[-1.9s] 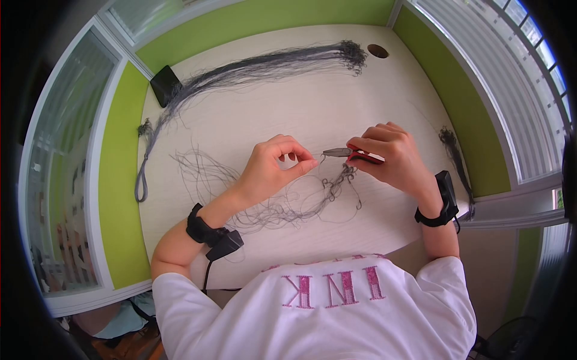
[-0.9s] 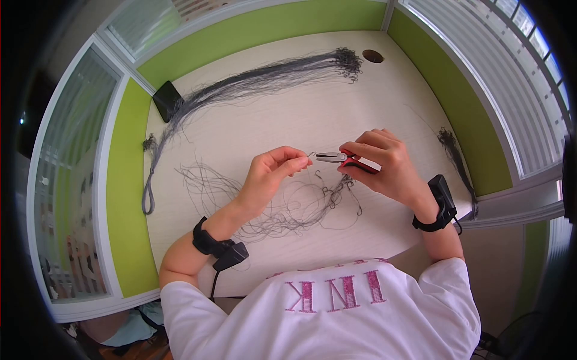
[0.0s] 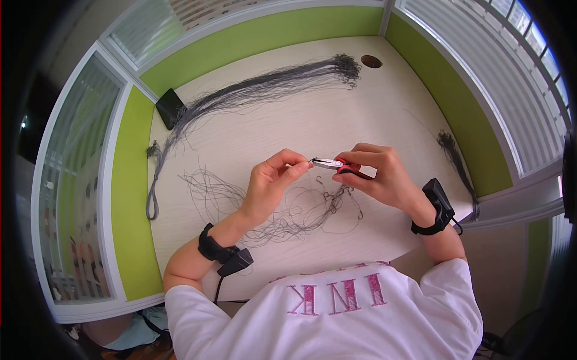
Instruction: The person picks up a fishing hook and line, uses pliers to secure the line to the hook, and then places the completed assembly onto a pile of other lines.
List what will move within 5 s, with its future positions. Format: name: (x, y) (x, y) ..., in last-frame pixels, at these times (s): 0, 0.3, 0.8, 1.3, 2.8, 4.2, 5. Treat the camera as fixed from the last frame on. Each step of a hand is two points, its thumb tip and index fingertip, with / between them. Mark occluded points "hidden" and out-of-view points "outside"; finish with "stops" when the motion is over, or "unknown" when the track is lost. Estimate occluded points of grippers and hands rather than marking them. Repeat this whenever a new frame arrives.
red-handled pliers: (338, 165) (338, 165) (337, 165) (337, 165) (330, 178) (337, 165) (373, 111)
fishing hook with line: (312, 161) (312, 161) (311, 162) (310, 163) (306, 178) (311, 161) (353, 101)
left hand: (303, 167)/(308, 168) (305, 169)/(310, 169) (303, 167)/(308, 167) (304, 167)/(308, 169) (202, 252)/(292, 302) (313, 181)/(298, 219) (235, 115)/(244, 135)
right hand: (339, 178)/(338, 162) (338, 179)/(338, 162) (338, 178)/(341, 161) (338, 174)/(342, 160) (333, 188)/(334, 169) (337, 174)/(343, 157) (370, 117)/(377, 114)

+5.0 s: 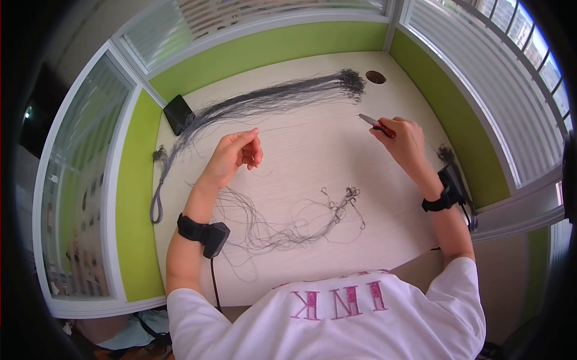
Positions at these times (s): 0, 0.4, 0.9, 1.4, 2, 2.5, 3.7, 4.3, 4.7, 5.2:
red-handled pliers: (377, 125) (370, 112) (372, 107) (369, 105) (350, 177) (343, 183) (337, 176) (336, 181) stops
fishing hook with line: (359, 115) (354, 107) (354, 104) (353, 101) (359, 104) stops
fishing hook with line: (324, 191) (324, 191) (324, 191) (324, 191) (324, 191) (324, 192) (310, 183) stops
left hand: (246, 125)/(254, 145) (219, 124)/(218, 131) (222, 129)/(215, 131) (215, 122)/(210, 125) (285, 153)/(282, 152) (300, 174)/(297, 173) (309, 187)/(310, 187) (311, 195)/(311, 195) (312, 190)/(313, 192) (312, 190)/(313, 191)
right hand: (374, 132)/(380, 128) (371, 119)/(376, 117) (369, 116)/(375, 112) (366, 113)/(372, 109) (354, 183)/(352, 171) (349, 188)/(346, 177) (344, 180)/(341, 166) (344, 184)/(340, 172) stops

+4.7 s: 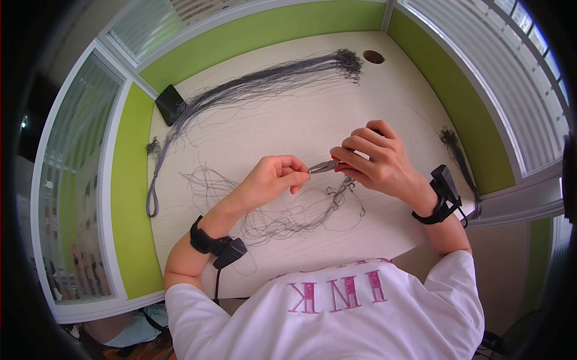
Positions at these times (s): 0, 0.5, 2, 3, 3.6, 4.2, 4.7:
red-handled pliers: (334, 165) (333, 166) (340, 152) (336, 151) (381, 104) (342, 147) (341, 157)
fishing hook with line: (308, 170) (308, 169) (315, 151) (310, 147) (362, 89) (319, 144) (320, 159)
left hand: (307, 176)/(308, 178) (307, 176)/(308, 177) (266, 251)/(287, 304) (303, 164)/(289, 199) (319, 154)/(319, 185) (309, 159)/(316, 152) (312, 170)/(317, 164)
right hand: (343, 172)/(336, 154) (340, 172)/(337, 156) (344, 160)/(347, 142) (339, 159)/(342, 143) (376, 112)/(384, 100) (344, 159)/(345, 141) (344, 163)/(344, 148)

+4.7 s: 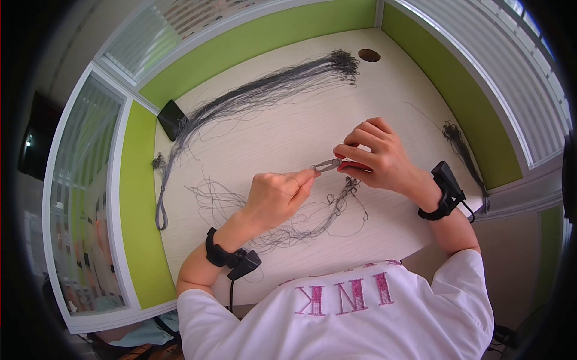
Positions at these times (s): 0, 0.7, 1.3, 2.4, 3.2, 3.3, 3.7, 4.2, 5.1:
red-handled pliers: (338, 163) (346, 151) (368, 99) (350, 171) (337, 151) (335, 153) (331, 154) (329, 159) (428, 60)
fishing hook with line: (315, 168) (322, 156) (349, 100) (345, 88) stops
fishing hook with line: (330, 198) (330, 198) (330, 198) (330, 198) (312, 159) (309, 162) (305, 159) (304, 161) (414, 39)
left hand: (310, 179)/(316, 172) (301, 167)/(308, 150) (241, 139)/(244, 146) (225, 120)/(223, 117) (297, 165)/(302, 162) (302, 171)/(307, 169) (297, 167)/(298, 167) (298, 169)/(298, 169) (319, 204)/(329, 219)
right hand: (343, 168)/(340, 154) (349, 158)/(350, 144) (370, 104)/(374, 97) (355, 177)/(351, 162) (343, 157)/(341, 144) (341, 157)/(338, 144) (339, 160)/(336, 146) (338, 163)/(335, 149) (417, 72)/(424, 61)

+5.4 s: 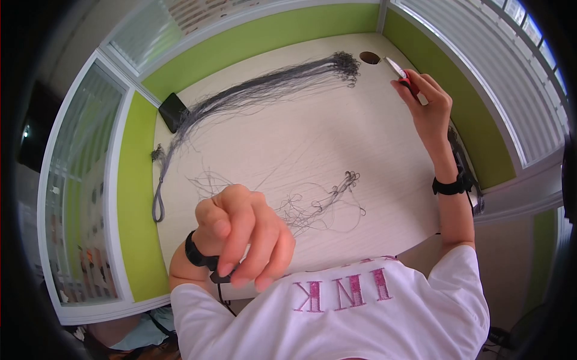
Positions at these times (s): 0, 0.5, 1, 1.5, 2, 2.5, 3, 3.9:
red-handled pliers: (403, 76) (341, 137) (326, 142) (331, 146) (334, 145) (330, 144) (328, 146) (365, 91)
fishing hook with line: (386, 58) (309, 134) (300, 142) (301, 146) (307, 143) (305, 141) (303, 143) (349, 88)
left hand: (221, 227)/(225, 265) (142, 113)/(181, 123) (302, 247)/(298, 306) (276, 138)/(277, 147) (299, 158)/(285, 197) (300, 162)/(288, 201) (299, 161)/(288, 199) (212, 121)/(211, 127)
right hand: (394, 86)/(402, 73) (335, 146)/(340, 128) (329, 150)/(331, 133) (334, 154)/(335, 137) (335, 155)/(337, 138) (328, 157)/(333, 142) (326, 156)/(330, 142) (364, 99)/(372, 94)

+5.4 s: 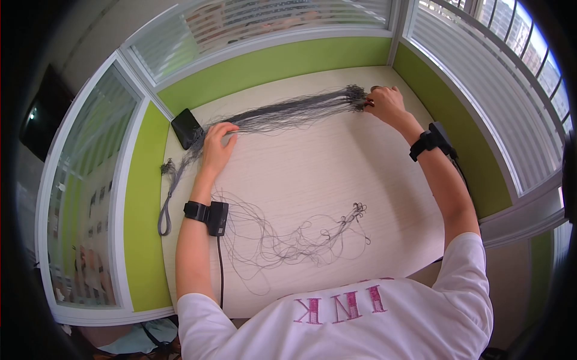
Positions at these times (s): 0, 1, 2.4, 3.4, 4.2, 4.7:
red-handled pliers: (369, 101) (358, 96) (365, 100) (359, 173) (360, 197) (354, 195)
fishing hook with line: hidden hidden hidden (325, 235) (327, 232) (321, 190)
left hand: (235, 136)/(236, 130) (240, 139)/(240, 128) (243, 141)/(244, 130) (230, 123)/(233, 120) (333, 221)/(329, 216) (317, 202)/(315, 193)
right hand: (366, 109)/(370, 105) (361, 102)/(365, 99) (366, 109)/(372, 104) (361, 181)/(358, 170) (364, 203)/(363, 192) (356, 202)/(358, 188)

